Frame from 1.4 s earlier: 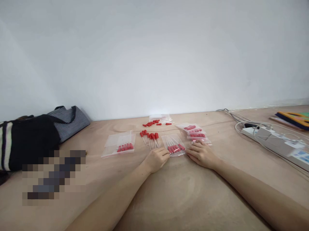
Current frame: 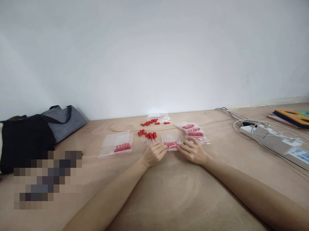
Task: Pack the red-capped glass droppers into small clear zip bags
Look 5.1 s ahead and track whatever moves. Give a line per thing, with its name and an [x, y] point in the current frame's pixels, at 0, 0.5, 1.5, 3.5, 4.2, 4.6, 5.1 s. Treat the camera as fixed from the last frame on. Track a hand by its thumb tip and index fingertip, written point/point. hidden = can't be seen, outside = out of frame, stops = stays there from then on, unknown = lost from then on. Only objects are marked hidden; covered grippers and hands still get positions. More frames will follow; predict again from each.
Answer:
clear zip bag of red-capped droppers: [170, 142] [170, 141] [168, 140] [128, 141] [126, 141] stops
small clear zip bag: [108, 146] [108, 146] [108, 146] [108, 146] [109, 135] [109, 130] [117, 135]
left hand: [168, 150]/[168, 151] [166, 147]/[166, 150] [169, 148]/[172, 149] [127, 143]/[126, 140] unknown
right hand: [180, 148]/[179, 149] [181, 147]/[181, 150] [172, 148]/[172, 149] [189, 147]/[184, 144] [186, 149]/[182, 147] stops

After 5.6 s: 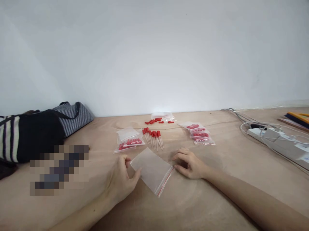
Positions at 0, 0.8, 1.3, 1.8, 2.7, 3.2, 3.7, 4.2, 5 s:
small clear zip bag: [152, 170] [149, 170] [149, 166] [148, 166] [151, 162] [151, 162] [152, 163] [152, 163] [161, 161]
red-capped glass dropper: hidden hidden hidden hidden [159, 137] [161, 133] [175, 150] [162, 162] [168, 164]
left hand: [141, 168]/[134, 162] [167, 193]/[167, 159] [167, 183]/[164, 157] [163, 175]/[159, 155] [159, 172]/[159, 153] [160, 174]/[159, 154] [161, 173]/[160, 153] [161, 171]/[161, 153] [148, 173]/[151, 155]
right hand: [178, 167]/[174, 163] [175, 175]/[169, 171] [173, 178]/[166, 172] [170, 199]/[156, 173] [153, 135]/[157, 133] [156, 126]/[157, 128] [182, 141]/[184, 145] [169, 157]/[171, 156] [177, 165]/[178, 162]

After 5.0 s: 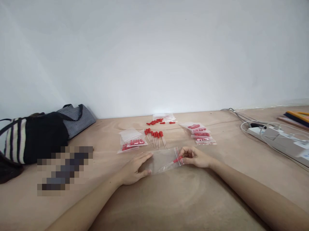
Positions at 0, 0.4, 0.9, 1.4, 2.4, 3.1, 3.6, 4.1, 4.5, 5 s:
red-capped glass dropper: [172, 163] [168, 165] [167, 168] [162, 165] stops
red-capped glass dropper: hidden hidden [163, 139] [163, 139] [184, 150] [166, 162] [161, 162] stops
red-capped glass dropper: hidden hidden hidden hidden [163, 139] [163, 139] [163, 139] [176, 138] [186, 148] [173, 159]
left hand: [152, 172]/[154, 154] [152, 174]/[155, 158] [160, 176]/[165, 163] unknown
right hand: [180, 163]/[181, 161] [176, 166]/[174, 165] [177, 166]/[174, 167] [160, 133]/[163, 133] [190, 141]/[192, 143] [172, 161]/[171, 162] [165, 140]/[168, 137] [177, 137]/[177, 128] [184, 146]/[191, 135] [179, 154]/[177, 153]

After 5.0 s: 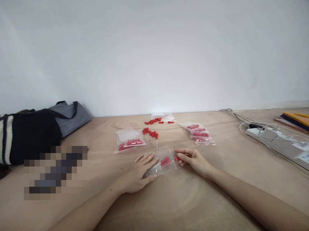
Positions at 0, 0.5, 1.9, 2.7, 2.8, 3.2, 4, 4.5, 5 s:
red-capped glass dropper: [172, 161] [164, 167] hidden hidden hidden hidden hidden hidden hidden
red-capped glass dropper: hidden [157, 140] [158, 141] [186, 151] [186, 152] [181, 154] [160, 161] stops
left hand: [157, 176]/[159, 159] [157, 176]/[159, 160] [155, 177]/[159, 161] [155, 176]/[160, 162] [155, 177]/[159, 161] [155, 177]/[161, 164] [154, 177]/[162, 165] [155, 177]/[160, 160] [155, 178]/[160, 162]
right hand: [178, 155]/[176, 153] [173, 165]/[174, 160] [160, 134]/[157, 131] [195, 151]/[192, 152] [196, 150]/[193, 152] [189, 153]/[186, 154] [168, 156]/[165, 147] [175, 151]/[169, 148] [164, 140]/[162, 140]

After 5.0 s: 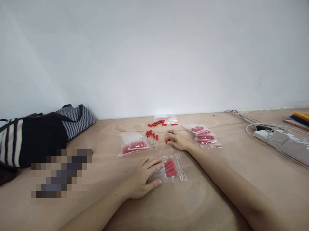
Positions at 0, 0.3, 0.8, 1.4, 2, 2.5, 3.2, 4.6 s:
red-capped glass dropper: [165, 145] [170, 147] [193, 154] [190, 154] [196, 155] [190, 156] [186, 158] [166, 162]
right hand: [168, 143]/[166, 142] [175, 145]/[172, 143] [200, 151]/[198, 152] [197, 155]/[192, 155] [205, 152]/[203, 153] [195, 156]/[192, 156] [192, 155]/[191, 158] [172, 159]/[170, 155]

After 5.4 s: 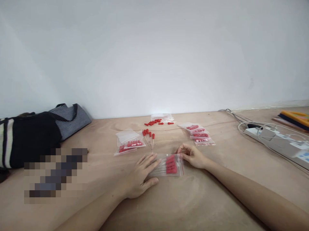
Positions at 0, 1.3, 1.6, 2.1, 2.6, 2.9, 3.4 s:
small clear zip bag: [166, 165] [169, 148] [168, 147] [168, 144] [169, 144] stops
left hand: [157, 180]/[161, 161] [162, 159]/[166, 158] [163, 155]/[164, 156] [163, 152]/[161, 155] [165, 153]/[164, 155] [167, 153]/[165, 156] [170, 153]/[169, 156]
right hand: [178, 155]/[180, 156] [183, 160]/[179, 156] [179, 155]/[178, 155] [179, 152]/[181, 155] [178, 153]/[179, 156] [177, 153]/[176, 155] [175, 154]/[176, 157]

